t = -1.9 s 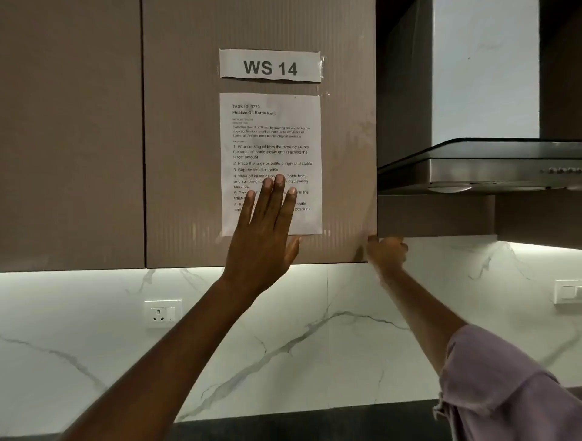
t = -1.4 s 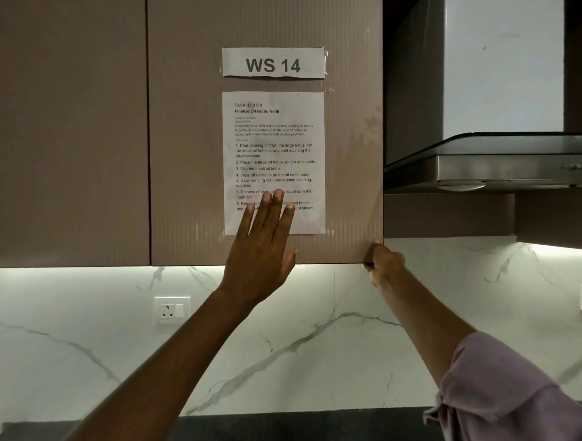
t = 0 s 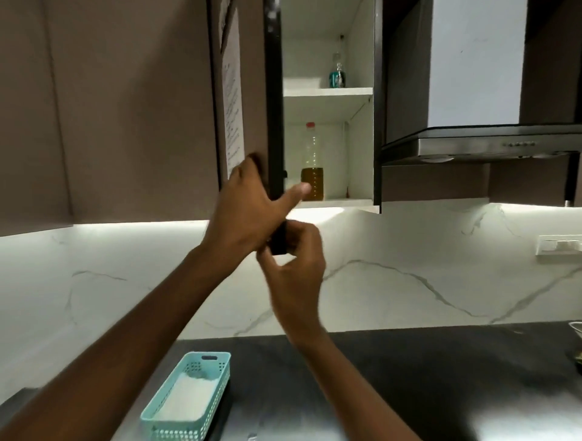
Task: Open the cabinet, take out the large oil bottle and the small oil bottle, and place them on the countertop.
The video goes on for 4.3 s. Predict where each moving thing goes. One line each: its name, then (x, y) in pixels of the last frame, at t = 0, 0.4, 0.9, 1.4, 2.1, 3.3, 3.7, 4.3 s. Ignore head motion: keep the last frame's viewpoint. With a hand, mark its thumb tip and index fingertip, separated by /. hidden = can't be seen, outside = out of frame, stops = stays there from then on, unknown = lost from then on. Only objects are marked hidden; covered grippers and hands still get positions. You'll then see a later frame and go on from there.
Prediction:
brown cabinet door with paper notices: (249, 114) (180, 112) (188, 135) (194, 150) (194, 150) (194, 150) hidden hidden
large plastic oil bottle: (312, 164) (312, 164) (312, 164) (312, 164) (312, 164) hidden (350, 290) (324, 354)
small glass oil bottle: hidden (280, 188) (280, 188) (280, 188) (280, 188) (308, 218) (308, 326) (289, 385)
red bottle cap: (310, 125) (310, 125) (310, 125) (310, 125) (310, 125) hidden (350, 245) (322, 318)
black spouted bottle cap: hidden (279, 169) (279, 169) (279, 169) (279, 169) (306, 195) (304, 302) (287, 367)
left hand: (296, 181)/(262, 162) (179, 188)/(169, 198) unknown
right hand: (249, 241)/(271, 226) (134, 263)/(167, 222) (122, 311)/(140, 244) (279, 220)/(289, 189) (306, 164)/(326, 156) unknown

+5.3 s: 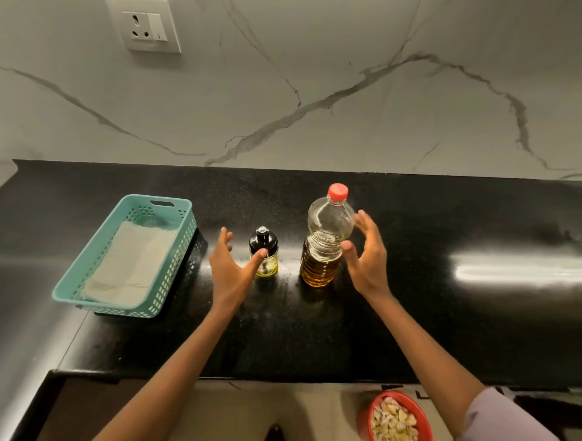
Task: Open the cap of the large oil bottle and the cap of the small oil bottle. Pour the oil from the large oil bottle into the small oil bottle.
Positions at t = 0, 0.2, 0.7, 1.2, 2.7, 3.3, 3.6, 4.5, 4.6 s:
red bottle cap: (338, 192) (338, 192) (343, 186) (373, 247) (364, 279) stops
black spouted bottle cap: (263, 238) (263, 238) (263, 238) (263, 238) (235, 246) (231, 293) (232, 293) hidden hidden
left hand: (271, 254)/(227, 230) (307, 227)/(280, 197) (347, 206)/(327, 191) (349, 208)/(329, 192) (228, 236)/(235, 244) (212, 277)/(217, 278) (212, 275)/(208, 272) (281, 253)/(257, 234) (281, 253)/(257, 234)
right hand: (343, 236)/(357, 211) (362, 183)/(375, 164) (335, 184)/(329, 173) (368, 251)/(372, 252) (253, 255)/(249, 227) (238, 285)/(231, 280) (245, 292)/(247, 273) (301, 242)/(318, 211) (300, 245)/(315, 208)

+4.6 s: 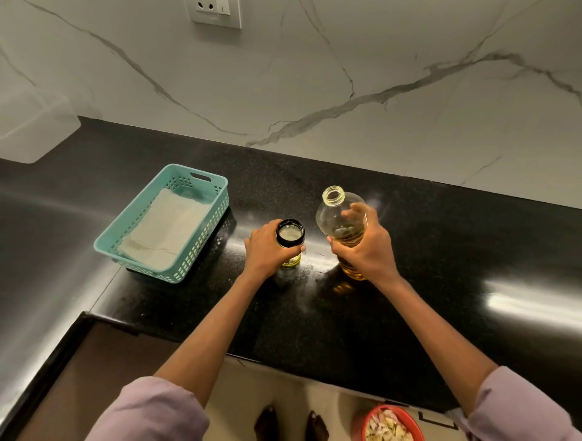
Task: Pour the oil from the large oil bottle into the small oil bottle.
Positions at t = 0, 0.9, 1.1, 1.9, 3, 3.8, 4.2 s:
large plastic oil bottle: (346, 235) (367, 235) (369, 235) (371, 232) (375, 227) stops
right hand: (328, 242)/(349, 207) (344, 250)/(348, 214) (346, 246)/(346, 215) (350, 237)/(347, 212) (350, 230)/(347, 206) stops

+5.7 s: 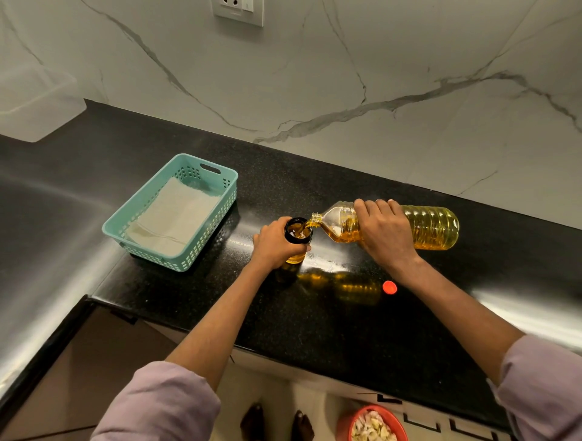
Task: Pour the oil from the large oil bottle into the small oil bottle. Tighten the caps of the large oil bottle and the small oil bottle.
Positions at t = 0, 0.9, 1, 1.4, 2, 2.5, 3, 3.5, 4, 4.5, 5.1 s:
large plastic oil bottle: (388, 225) (370, 222) (368, 226) (362, 238) (366, 240) stops
red bottle cap: (389, 287) (389, 287) (389, 287) (388, 287) (386, 287) (395, 243) (408, 179) (385, 195) (387, 193) (387, 190) (395, 190)
left hand: (311, 245)/(294, 221) (313, 246)/(295, 222) (312, 246)/(295, 222) (315, 247)/(297, 223) (336, 226)/(303, 196) (400, 215)/(378, 195) (394, 213)/(376, 194) (393, 212)/(374, 193) (396, 213)/(375, 194) (393, 214)/(374, 196) (293, 239)/(283, 222)
right hand: (361, 229)/(361, 203) (349, 219)/(378, 195) (348, 224)/(376, 202) (344, 238)/(372, 215) (388, 282)/(398, 267) (393, 277)/(389, 276) (403, 189)/(410, 164) (394, 204)/(384, 178) (384, 198)/(380, 180) (384, 192)/(390, 178) (367, 207)/(378, 192)

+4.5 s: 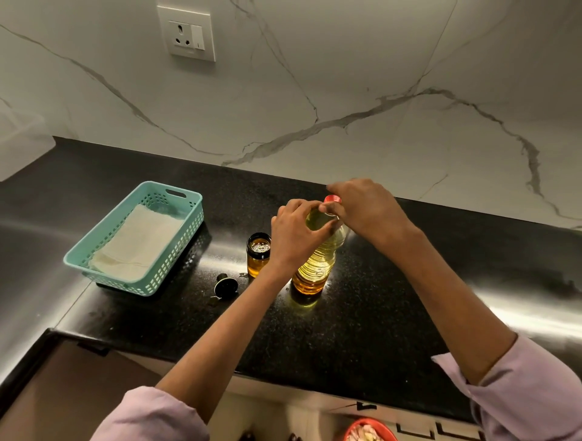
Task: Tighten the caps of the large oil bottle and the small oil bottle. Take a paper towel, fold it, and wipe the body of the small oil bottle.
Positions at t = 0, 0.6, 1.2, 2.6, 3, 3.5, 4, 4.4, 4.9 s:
large plastic oil bottle: (317, 251) (313, 251) (324, 239) stops
small glass oil bottle: (258, 255) (258, 255) (254, 257) (227, 254) stops
black spouted bottle cap: (226, 287) (231, 281) (236, 276) (243, 237) stops
white paper towel: (136, 242) (136, 242) (136, 242) (136, 242) (136, 242) (136, 242) (130, 233) (142, 246) (149, 241)
left hand: (336, 221)/(320, 206) (251, 253)/(242, 238) (224, 280)/(226, 270) (142, 242)/(142, 235) (147, 266)/(151, 253) (147, 264)/(148, 262) (146, 268)/(150, 268) (140, 248)/(140, 247) (135, 236)/(133, 232)
right hand: (323, 201)/(329, 188) (297, 216)/(313, 202) (258, 261)/(259, 247) (249, 238)/(255, 211) (220, 248)/(226, 225) (170, 242)/(174, 224) (158, 239)/(157, 236) (162, 233)/(161, 227) (138, 217)/(148, 209)

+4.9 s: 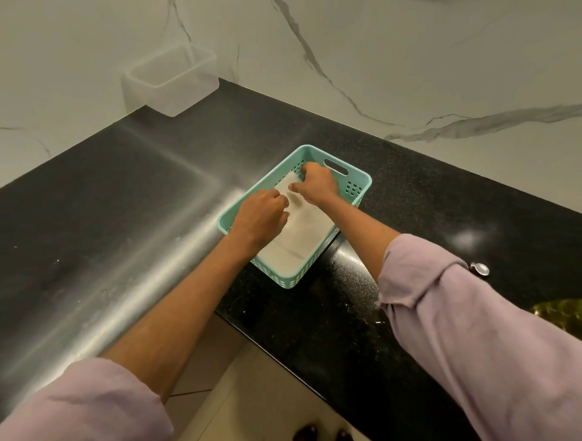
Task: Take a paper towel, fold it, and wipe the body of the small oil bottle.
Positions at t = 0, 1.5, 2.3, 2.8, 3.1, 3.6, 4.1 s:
white paper towel: (298, 221) (293, 192) (294, 193) (299, 195) (312, 181) (376, 139) (417, 150)
white paper towel: hidden hidden hidden hidden (270, 203) (293, 218) (292, 230)
left hand: (285, 209)/(282, 204) (293, 151)/(293, 153) (293, 154)/(293, 158) (286, 156)/(289, 164) (273, 154)/(277, 163) (292, 177)/(288, 182) (294, 198)/(284, 193)
right hand: (288, 186)/(299, 179) (297, 146)/(302, 143) (300, 144)/(301, 134) (306, 147)/(304, 144) (332, 132)/(329, 132) (419, 60)/(420, 58) (444, 80)/(444, 80)

